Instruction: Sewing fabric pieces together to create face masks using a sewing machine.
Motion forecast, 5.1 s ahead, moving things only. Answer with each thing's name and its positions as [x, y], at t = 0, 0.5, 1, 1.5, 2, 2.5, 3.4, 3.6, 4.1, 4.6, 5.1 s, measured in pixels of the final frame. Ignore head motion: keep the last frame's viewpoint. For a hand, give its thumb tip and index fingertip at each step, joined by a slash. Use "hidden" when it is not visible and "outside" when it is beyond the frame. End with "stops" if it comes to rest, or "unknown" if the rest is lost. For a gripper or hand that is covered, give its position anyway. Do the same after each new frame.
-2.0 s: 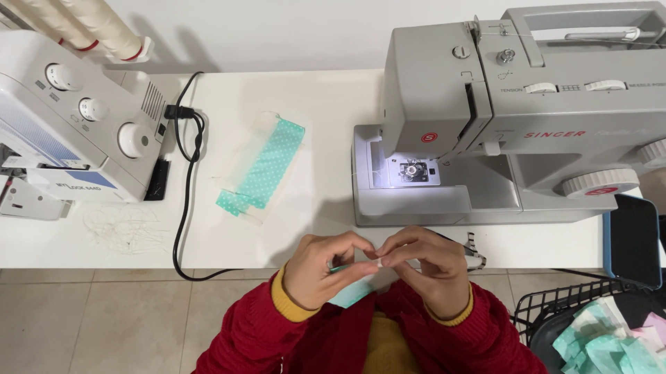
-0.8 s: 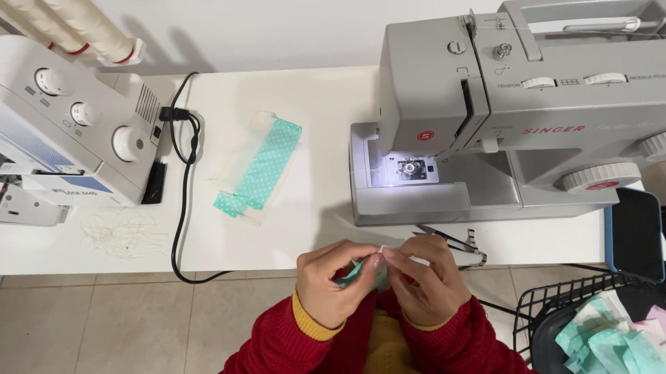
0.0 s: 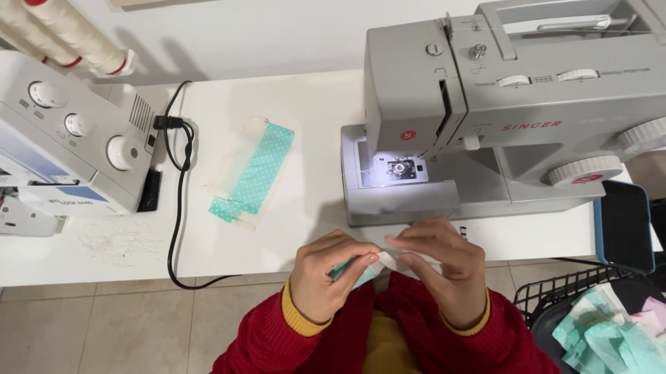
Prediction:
teal polka-dot and white fabric piece: [373, 268] [382, 264] [388, 244] [389, 203] [395, 202] [393, 202] [387, 181] [390, 181] [381, 207] stops
left hand: [372, 256]/[373, 250] [387, 265]/[387, 248] [361, 179]/[360, 164] [328, 145]/[326, 144] [389, 195]/[395, 164] [397, 203]/[402, 162] [397, 189]/[397, 161] [394, 192]/[398, 161] [394, 279]/[401, 262] [407, 263]/[403, 245] [402, 266]/[397, 249]
right hand: [402, 260]/[396, 237] [399, 253]/[404, 243] [405, 198]/[411, 192] [409, 167]/[416, 168] [406, 170]/[417, 176] [426, 177]/[428, 174] [447, 136]/[449, 129] [449, 145]/[452, 141] [415, 257]/[420, 254] [425, 266]/[425, 265] [415, 268]/[417, 261]

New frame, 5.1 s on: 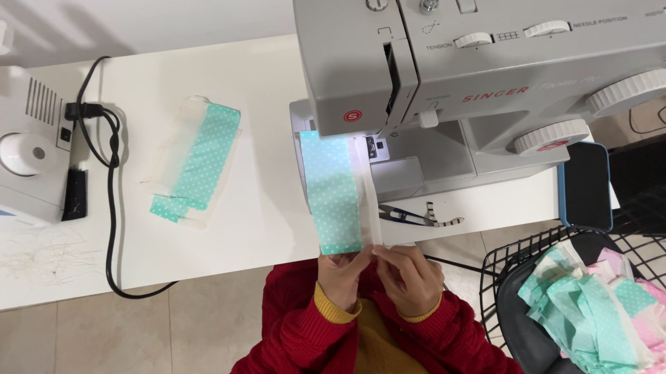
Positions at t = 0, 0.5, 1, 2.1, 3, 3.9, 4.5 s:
black thread snips: [406, 216] [406, 216] [417, 213] [433, 198] stops
left hand: [369, 250]/[363, 233] [367, 250]/[359, 232] [368, 250]/[359, 233] [366, 252]/[366, 241] [334, 213]/[332, 195] [364, 179]/[360, 143] [362, 175]/[360, 139]
right hand: [381, 253]/[382, 247] [382, 261]/[383, 248] [421, 230]/[414, 218] [380, 256]/[383, 247] [393, 256]/[386, 246] [392, 252]/[388, 242] [392, 250]/[388, 239]

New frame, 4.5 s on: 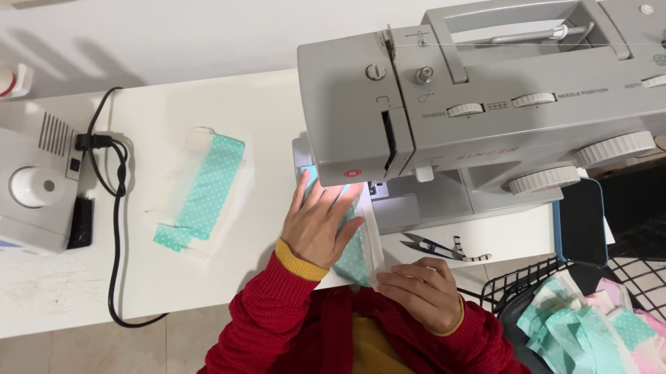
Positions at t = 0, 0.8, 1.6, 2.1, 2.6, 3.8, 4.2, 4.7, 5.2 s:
teal polka-dot and white fabric piece: [349, 228] [342, 223] [339, 222] [341, 227] [341, 228] [342, 222] [340, 220] [337, 216] [336, 209]
left hand: [359, 218]/[358, 184] [297, 142]/[296, 135] [376, 287]/[379, 275] [376, 282]/[378, 277] [377, 289]/[379, 280] [376, 286]/[375, 281] [371, 291]/[366, 274] [362, 257]/[352, 210] [361, 252]/[349, 203]
right hand: [389, 293]/[385, 283] [387, 294]/[384, 284] [392, 292]/[398, 277] [430, 189]/[415, 178] [431, 195]/[416, 179] [381, 286]/[385, 276] [383, 285]/[385, 280] [381, 281]/[380, 276] [381, 271]/[379, 264]

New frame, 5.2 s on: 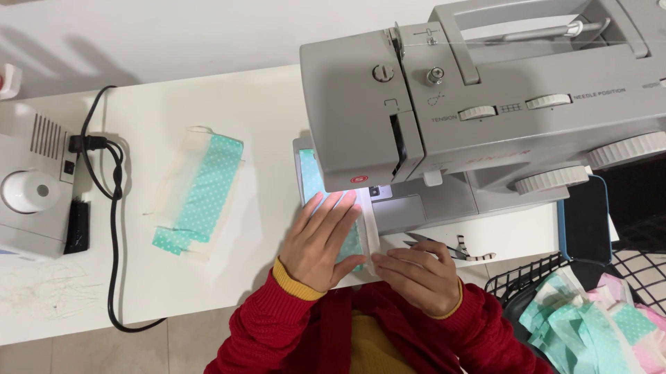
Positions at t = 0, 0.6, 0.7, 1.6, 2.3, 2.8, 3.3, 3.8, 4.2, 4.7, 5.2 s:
teal polka-dot and white fabric piece: [339, 211] [339, 202] [339, 201] [334, 196] [328, 190] [332, 195] [326, 193] [314, 170] [309, 160] [305, 150] [305, 148]
left hand: [365, 255]/[352, 205] [358, 254]/[358, 217] [357, 253]/[358, 217] [362, 257]/[364, 214] [359, 250]/[357, 203] [356, 249]/[357, 213] [357, 247]/[356, 207] [357, 234]/[353, 197] [356, 227]/[353, 189] [358, 218]/[345, 190] [367, 214]/[345, 192]
right hand: [386, 273]/[384, 267] [388, 268]/[385, 261] [388, 268]/[383, 261] [385, 253]/[381, 248] [380, 229]/[376, 224] [379, 222]/[372, 210] [379, 221]/[372, 206] [381, 214]/[373, 198] [382, 204]/[371, 188] [381, 200]/[383, 191] [384, 199]/[388, 189]

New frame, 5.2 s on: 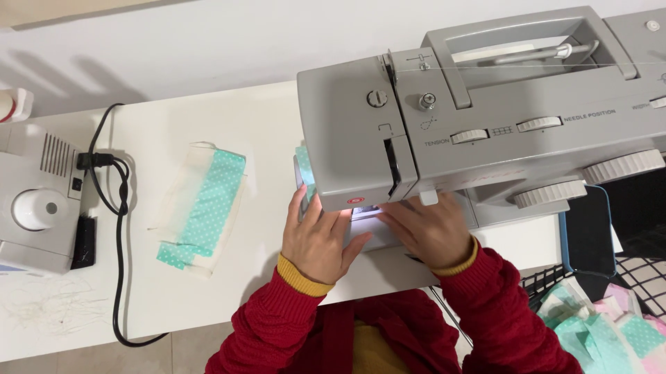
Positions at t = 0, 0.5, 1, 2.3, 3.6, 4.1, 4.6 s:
teal polka-dot and white fabric piece: [306, 169] [304, 166] [306, 168] [310, 168] [322, 243] [273, 317] [271, 316]
black thread snips: [422, 260] [422, 260] [422, 260] [422, 260] [434, 267] [315, 271] [311, 271]
left hand: [367, 234]/[345, 212] [366, 225]/[344, 215] [364, 227]/[346, 214] [354, 230]/[336, 206] [315, 213]/[310, 216] [277, 283]/[273, 284] [281, 291]/[275, 288]
right hand: [384, 219]/[388, 209] [443, 210]/[432, 202] [440, 214]/[430, 206] [425, 176]/[417, 165] [442, 275]/[436, 263] [324, 266]/[315, 294] [319, 272]/[317, 294]

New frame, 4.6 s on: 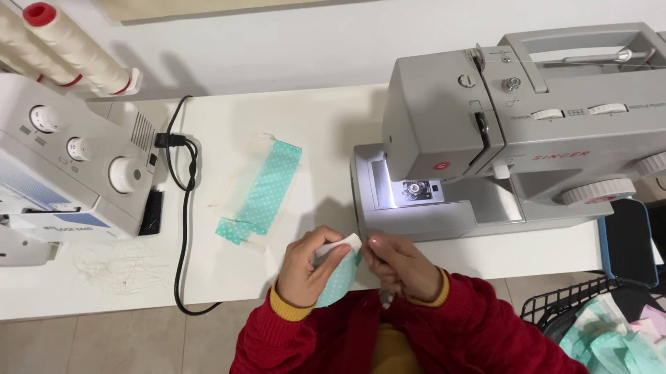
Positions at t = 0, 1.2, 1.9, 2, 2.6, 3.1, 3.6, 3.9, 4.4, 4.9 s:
teal polka-dot and white fabric piece: [337, 270] [402, 278] [388, 276] [386, 276] [386, 276] [388, 283] [406, 278] [402, 309] [372, 304] [350, 308]
black thread snips: [367, 241] [470, 264] [342, 275] [341, 277] [341, 277] [458, 275] [451, 284] [439, 288] [400, 281] [378, 308]
left hand: [347, 249]/[341, 246] [331, 274]/[333, 267] [329, 284]/[327, 279] [328, 284]/[327, 279] [300, 282]/[298, 276] [180, 250]/[175, 240] [401, 278]/[405, 256] [395, 291]/[394, 280] [370, 311]/[370, 306] [350, 307]/[350, 299]
right hand: [376, 240]/[373, 262] [451, 257]/[462, 260] [342, 282]/[357, 275] [341, 282]/[356, 276] [343, 284]/[359, 278] [436, 271]/[457, 259] [431, 280]/[435, 266] [417, 295]/[419, 274] [381, 287]/[377, 271] [366, 314]/[369, 308]

